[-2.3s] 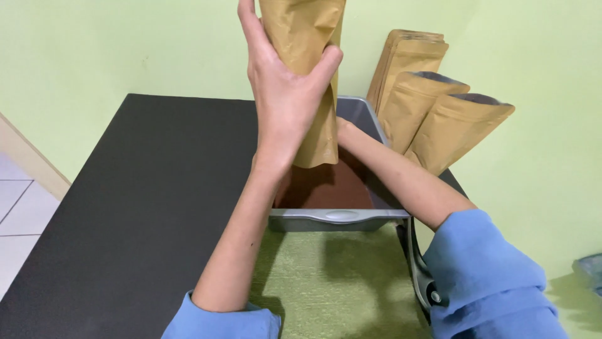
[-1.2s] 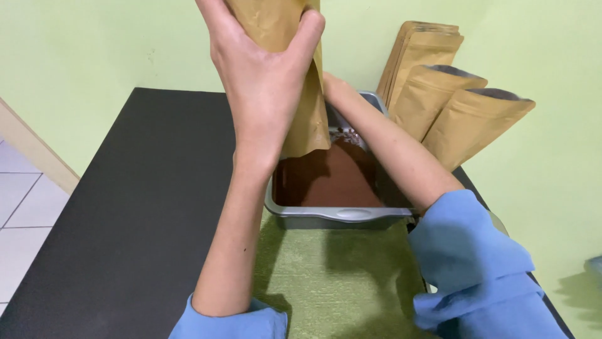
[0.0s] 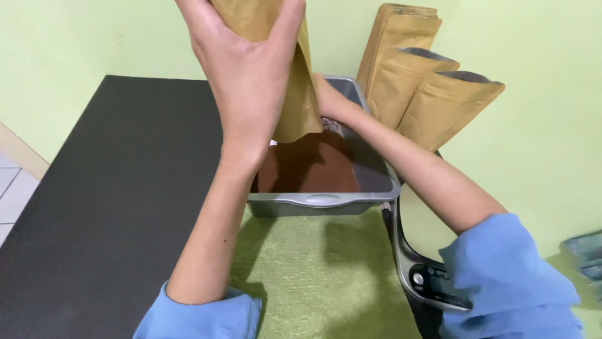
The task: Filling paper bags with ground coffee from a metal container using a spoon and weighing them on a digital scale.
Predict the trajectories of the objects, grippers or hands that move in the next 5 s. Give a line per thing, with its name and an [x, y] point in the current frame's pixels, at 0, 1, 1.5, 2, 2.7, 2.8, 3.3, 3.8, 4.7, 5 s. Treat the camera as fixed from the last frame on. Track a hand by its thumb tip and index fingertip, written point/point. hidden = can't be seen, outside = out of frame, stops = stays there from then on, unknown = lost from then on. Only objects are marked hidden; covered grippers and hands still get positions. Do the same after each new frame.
brown paper pouch: [285, 52] [297, 69] [303, 77] [341, 115] [349, 72] [336, 69] [319, 42] [356, 73] [355, 74] [360, 70]
white plastic spoon: hidden [391, 184] [372, 190] stops
right hand: [299, 88]/[302, 90] [385, 194]/[379, 188] [365, 102]/[353, 84] [348, 154]/[343, 150] [341, 75]/[345, 44] [326, 71]/[334, 51] [317, 22]/[326, 5] [374, 43]/[404, 32] [373, 43]/[407, 28] [373, 38]/[409, 14]

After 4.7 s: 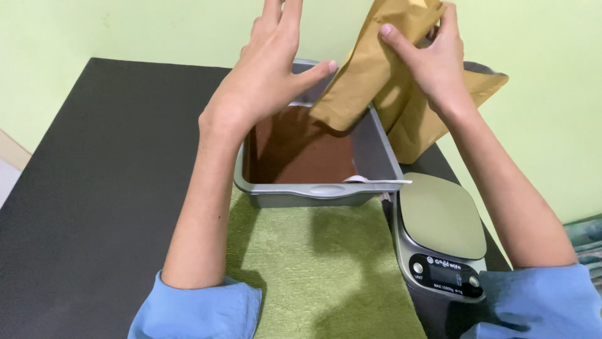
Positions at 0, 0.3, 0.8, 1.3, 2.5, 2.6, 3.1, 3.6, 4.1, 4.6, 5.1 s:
brown paper pouch: [373, 58] [377, 54] [380, 61] [393, 48] outside outside [466, 98] stops
brown paper pouch: [428, 121] [428, 121] [428, 121] [428, 121] [428, 121] [428, 121] [428, 121] [428, 121] [428, 121] [428, 111] [423, 44]
left hand: [336, 62]/outside [339, 65]/outside [337, 69]/outside [344, 84]/[311, 0] outside/[217, 37] outside/[197, 38] [257, 23]/[251, 64] outside/[312, 273] outside/[316, 271] [333, 305]/[357, 281] [418, 138]/outside
right hand: [383, 27]/[417, 13] [383, 22]/outside [386, 24]/[413, 6] [393, 18]/outside outside [578, 133]/[588, 137] [459, 132]/[480, 119] [344, 323]/[345, 270] [450, 323]/[424, 278] [459, 90]/[470, 80] outside

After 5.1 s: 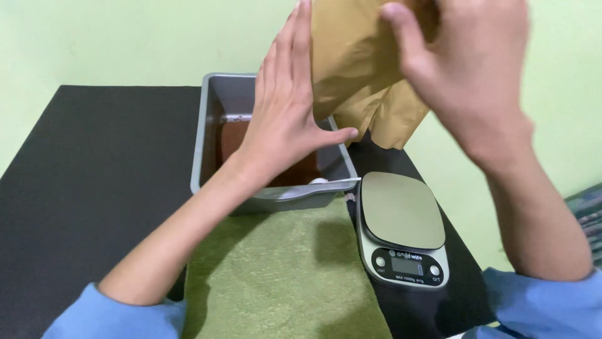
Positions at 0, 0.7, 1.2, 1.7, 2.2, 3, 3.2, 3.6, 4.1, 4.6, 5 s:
brown paper pouch: [356, 52] [235, 46] [226, 33] [195, 31] [200, 36] [206, 37] [204, 37] [202, 37] [209, 44] stops
white plastic spoon: [334, 181] [327, 181] [283, 149] [254, 130] [263, 136] [282, 149] [278, 159] [263, 144] [299, 157] [304, 155] [272, 182]
left hand: [361, 135]/[303, 8] [266, 52]/[175, 3] [258, 52]/outside [235, 39]/[116, 5] [236, 42]/[124, 9] [240, 46]/[128, 9] [239, 45]/[127, 11] [237, 43]/[129, 7] [241, 40]/[132, 18] stops
right hand: [387, 4]/[415, 8] [328, 181]/[343, 177] [306, 141]/[297, 141] [258, 123]/[264, 119] [299, 135]/[307, 133] [322, 141]/[302, 147] [314, 145]/[302, 146] [284, 131]/[286, 133] [318, 151]/[320, 158] [323, 152]/[330, 155] [298, 166]/[290, 172]

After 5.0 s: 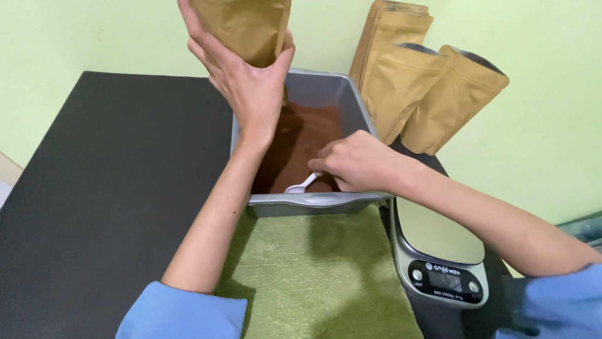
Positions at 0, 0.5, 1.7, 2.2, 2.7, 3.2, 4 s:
white plastic spoon: [307, 182] [286, 122] [330, 148] [332, 106] [288, 113] [331, 151] [318, 165]
right hand: [334, 166]/[325, 171] [307, 114]/[285, 110] [348, 145]/[353, 150] [347, 111]/[355, 110] [308, 116]/[304, 113] [371, 137]/[352, 136] [354, 150]/[335, 150]

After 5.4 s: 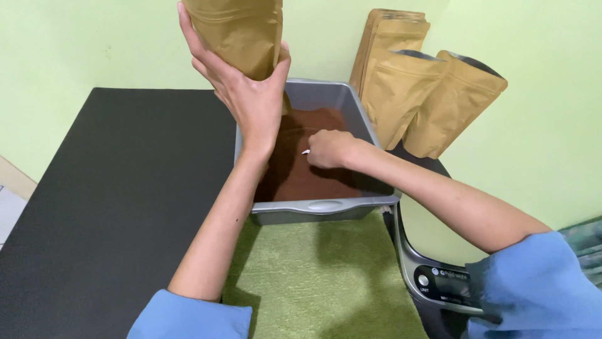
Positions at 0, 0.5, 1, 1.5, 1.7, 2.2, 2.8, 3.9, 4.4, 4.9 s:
brown paper pouch: [243, 41] [243, 45] [245, 48] [244, 53] [246, 54] [248, 54] [248, 52] [249, 51] [242, 45] [244, 46]
white plastic spoon: [307, 152] [343, 161] [354, 185] [350, 172] [339, 136] [319, 132] [303, 173] [305, 165] [291, 119] [287, 131]
left hand: [282, 45]/[183, 14] [282, 45]/[183, 19] [283, 46]/[184, 22] [282, 46]/[185, 26] [283, 46]/[188, 26] [287, 52]/[191, 27] [285, 49]/[186, 26] [286, 49]/[184, 25] [284, 49]/[183, 19] [284, 47]/[184, 19]
right hand: [317, 154]/[322, 161] [354, 159]/[365, 162] [374, 164]/[373, 172] [360, 148]/[360, 154] [355, 111]/[359, 120] [333, 129]/[334, 130] [322, 161]/[316, 164] [326, 153]/[331, 160] [297, 111]/[307, 114] [300, 128]/[303, 128]

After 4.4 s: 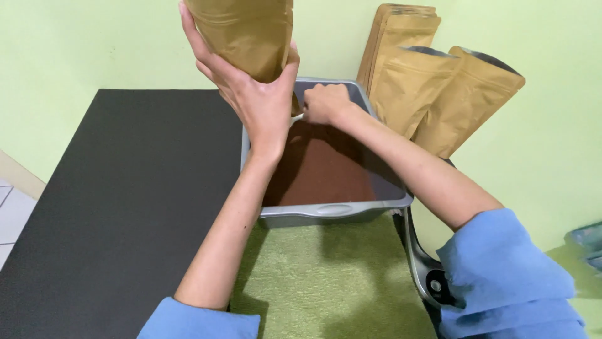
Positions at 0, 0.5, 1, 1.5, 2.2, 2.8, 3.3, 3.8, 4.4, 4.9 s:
white plastic spoon: [297, 118] [294, 130] [344, 144] [337, 174] [332, 134] [323, 109] [333, 172] [300, 109] [315, 165] hidden
left hand: [291, 46]/[187, 17] [290, 44]/[188, 17] [290, 44]/[189, 19] [290, 43]/[189, 19] [292, 45]/[191, 16] [291, 48]/[190, 17] [293, 50]/[192, 21] [287, 43]/[180, 23] [286, 43]/[181, 27] [293, 43]/[186, 24]
right hand: [304, 109]/[314, 112] [307, 127]/[310, 127] [348, 131]/[359, 123] [350, 159]/[369, 166] [336, 132]/[345, 132] [335, 108]/[335, 111] [348, 165]/[345, 174] [314, 106]/[311, 107] [330, 147]/[325, 160] [281, 142]/[292, 143]

